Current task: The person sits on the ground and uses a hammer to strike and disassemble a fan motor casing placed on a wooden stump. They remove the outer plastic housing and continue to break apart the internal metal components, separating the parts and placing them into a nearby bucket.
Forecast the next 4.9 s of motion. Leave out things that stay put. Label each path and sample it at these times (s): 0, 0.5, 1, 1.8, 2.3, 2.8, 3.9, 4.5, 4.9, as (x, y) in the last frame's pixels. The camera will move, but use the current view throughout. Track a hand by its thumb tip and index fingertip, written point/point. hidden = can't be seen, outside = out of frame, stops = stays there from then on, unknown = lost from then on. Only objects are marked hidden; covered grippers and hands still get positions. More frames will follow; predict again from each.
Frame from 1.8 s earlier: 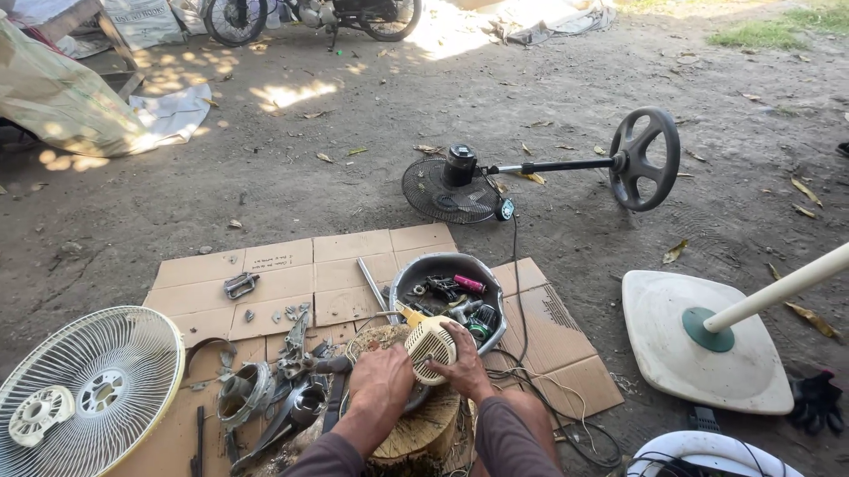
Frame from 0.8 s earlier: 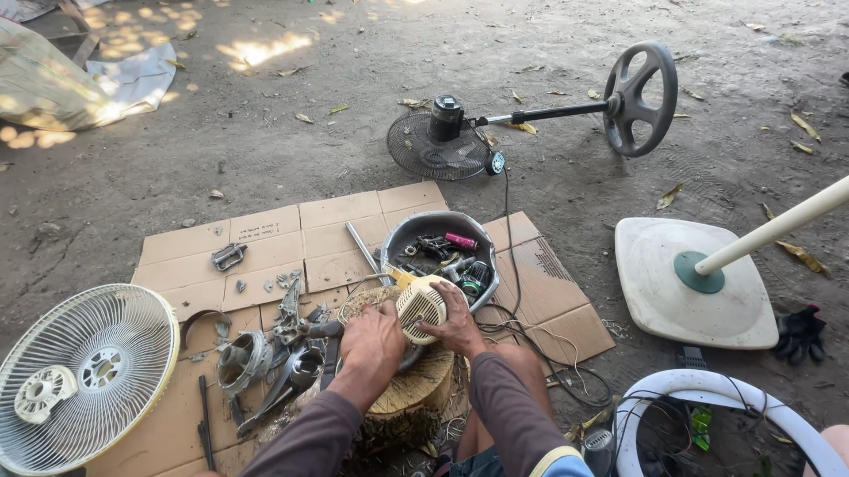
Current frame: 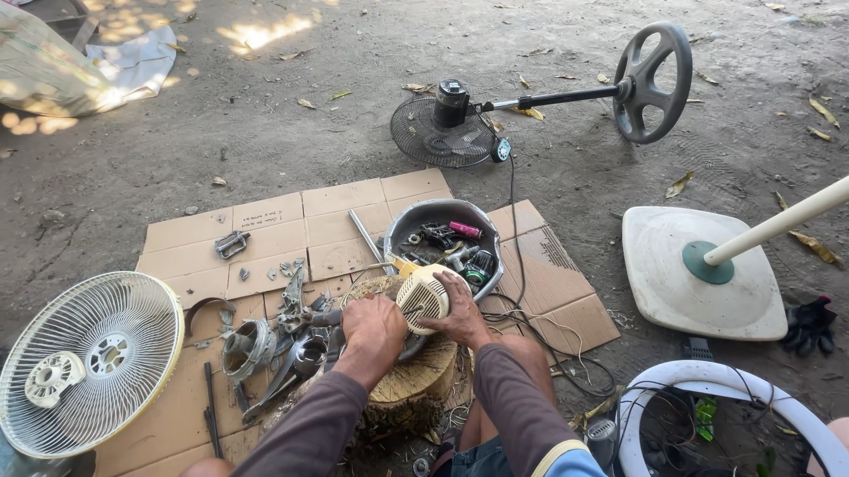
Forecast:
cream vented plastic motor housing: (424, 297) (422, 295) (422, 295) (420, 293) (421, 290) (421, 291) (427, 298) (410, 326) (401, 336)
metal fan motor with yellow neck bracket: (406, 268) (405, 269) (404, 268) (403, 269) (403, 267) (410, 264) (412, 265) (408, 278) (412, 287)
long dark-handled screwdriver: (413, 317) (350, 343) (349, 356) (345, 355) (342, 349) (345, 357) (416, 311) (384, 348) (370, 359)
left hand: (382, 318)/(377, 331) (398, 319)/(386, 325) (393, 319)/(388, 326) (399, 323)/(393, 333) (398, 317)/(392, 325) (402, 322)/(394, 330) (432, 338)/(400, 288) (416, 371)/(367, 316) (399, 385)/(357, 327)
right hand: (415, 324)/(433, 273) (412, 324)/(431, 273) (411, 324)/(430, 273) (411, 323)/(428, 273) (409, 325)/(427, 273) (409, 325)/(428, 274) (449, 274)/(454, 276) (440, 293)/(426, 289) (430, 298)/(419, 297)

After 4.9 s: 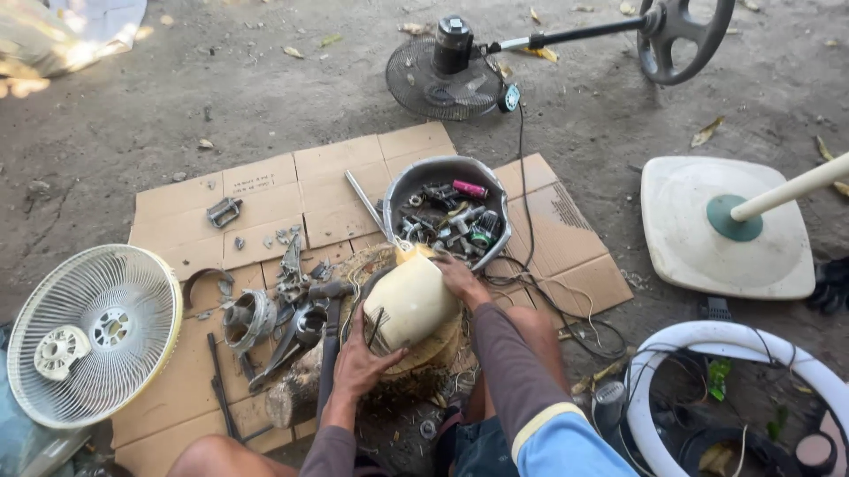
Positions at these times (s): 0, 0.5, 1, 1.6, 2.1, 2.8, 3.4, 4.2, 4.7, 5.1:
cream vented plastic motor housing: (407, 305) (401, 309) (425, 293) (433, 288) (429, 290) (437, 293) (429, 302) (429, 337) (398, 330) (347, 344)
metal fan motor with yellow neck bracket: (418, 253) (409, 257) (423, 254) (427, 251) (428, 252) (431, 249) (436, 255) (435, 277) (419, 267) (415, 278)
long dark-handled screwdriver: (375, 330) (362, 349) (347, 381) (345, 351) (387, 302) (399, 301) (397, 318) (403, 368) (343, 413) (304, 414)
left hand: (407, 355)/(360, 298) (358, 358)/(362, 354) (387, 335)/(387, 320) (395, 318)/(403, 317) (408, 310)/(380, 298) (438, 318)/(391, 278) (434, 332)/(388, 292) (444, 382)/(379, 329) (413, 375)/(349, 332) (351, 377)/(291, 347)
right hand: (437, 264)/(425, 263) (404, 281)/(411, 265) (450, 259)/(444, 249) (448, 257)/(445, 248) (443, 258)/(453, 251) (488, 250)/(469, 256) (446, 268)/(454, 266) (430, 277)/(450, 268) (413, 289)/(436, 236) (424, 282)/(431, 237)

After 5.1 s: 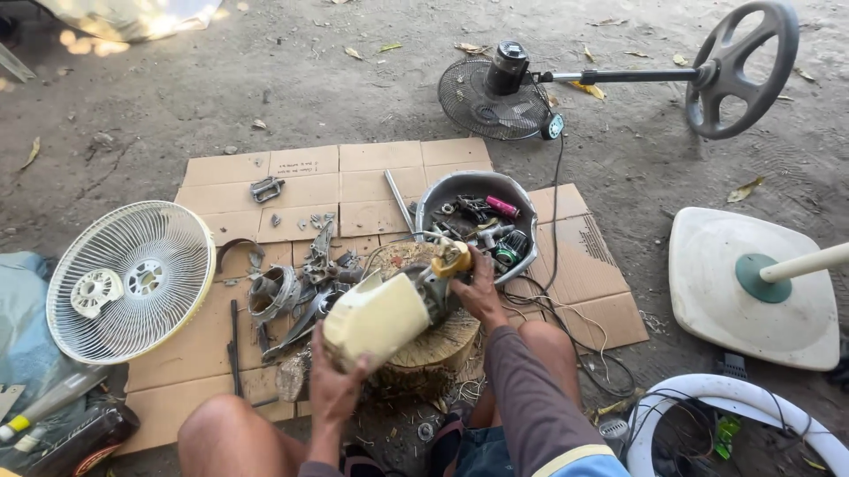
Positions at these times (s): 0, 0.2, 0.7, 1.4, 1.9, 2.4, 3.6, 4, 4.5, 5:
cream vented plastic motor housing: (375, 322) (344, 312) (290, 300) (177, 286) stops
metal fan motor with yellow neck bracket: (442, 277) (424, 285) (428, 280) (437, 282) (432, 283) (436, 282) (454, 279) (457, 281) (460, 289) (449, 302)
long dark-handled screwdriver: (321, 383) (296, 378) (335, 388) (311, 375) (342, 354) (354, 338) (398, 353) (386, 351) (395, 355) (399, 362)
left hand: (372, 354)/(319, 319) (319, 348)/(296, 325) (258, 324)/(301, 328) (271, 307)/(284, 311) (356, 321)/(379, 318) (389, 341)/(375, 335) (397, 377)/(396, 351) (390, 367)/(382, 339) (399, 371)/(393, 344) (406, 375)/(406, 352)
right hand: (449, 282)/(463, 241) (430, 296)/(456, 244) (421, 292)/(452, 255) (421, 311)/(461, 268) (429, 310)/(452, 266) (432, 305)/(457, 261) (474, 296)/(474, 272) (472, 284)/(500, 276) (474, 297)/(503, 275) (440, 320)/(466, 272)

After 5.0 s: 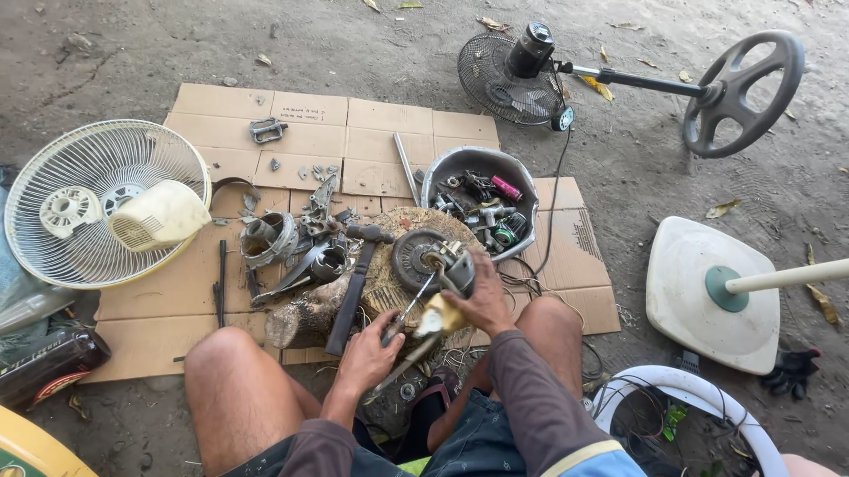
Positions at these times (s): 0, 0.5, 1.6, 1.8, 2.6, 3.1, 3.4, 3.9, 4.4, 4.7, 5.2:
long dark-handled screwdriver: (395, 326) (403, 319) (443, 298) (447, 291) (452, 276) (444, 277) (444, 275) (442, 281) (440, 279) (438, 275) (435, 269)
left hand: (402, 340)/(402, 317) (401, 332)/(392, 302) (438, 330)/(433, 291) (438, 322)/(436, 286) (451, 301)/(446, 283) (425, 311)/(437, 280) (431, 300)/(433, 277) (420, 313)/(424, 291) (441, 309)/(420, 279) (421, 285)/(404, 300) (426, 287)/(412, 280)
right hand: (439, 291)/(470, 247) (455, 282)/(475, 250) (449, 252)/(467, 237) (447, 254)/(466, 237) (445, 256)/(460, 240) (446, 252)/(463, 234) (445, 253)/(461, 233) (442, 254)/(459, 236) (442, 255)/(457, 237) (443, 255)/(458, 236) (440, 263)/(453, 240)

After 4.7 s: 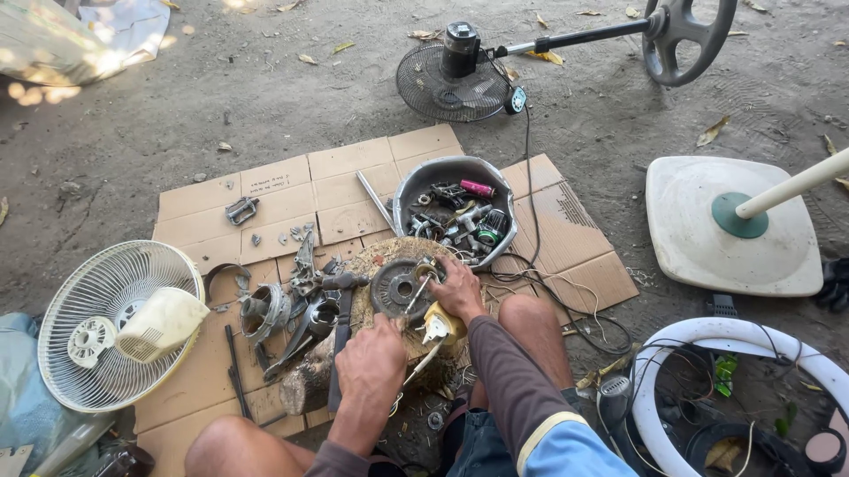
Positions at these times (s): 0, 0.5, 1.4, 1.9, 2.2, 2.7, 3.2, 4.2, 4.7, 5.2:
metal fan motor with yellow neck bracket: (434, 284) (432, 285) (431, 282) (434, 282) (433, 280) (435, 278) (431, 282) (436, 262) (437, 260) (449, 261)
long dark-handled screwdriver: (410, 306) (408, 301) (418, 288) (372, 349) (375, 362) (353, 346) hidden hidden (380, 423) (421, 333)
left hand: (395, 322)/(386, 340) (403, 320)/(390, 318) (400, 299)/(398, 303) (418, 291)/(415, 286) (421, 283)/(422, 282) (430, 281)/(426, 285) (416, 303)/(402, 309) unknown
right hand: (426, 278)/(437, 255) (427, 287)/(434, 260) (427, 287)/(435, 261) (426, 287)/(434, 262) (424, 288)/(431, 261) (430, 282)/(435, 262) (425, 292)/(437, 261) (427, 267)/(449, 237) stops

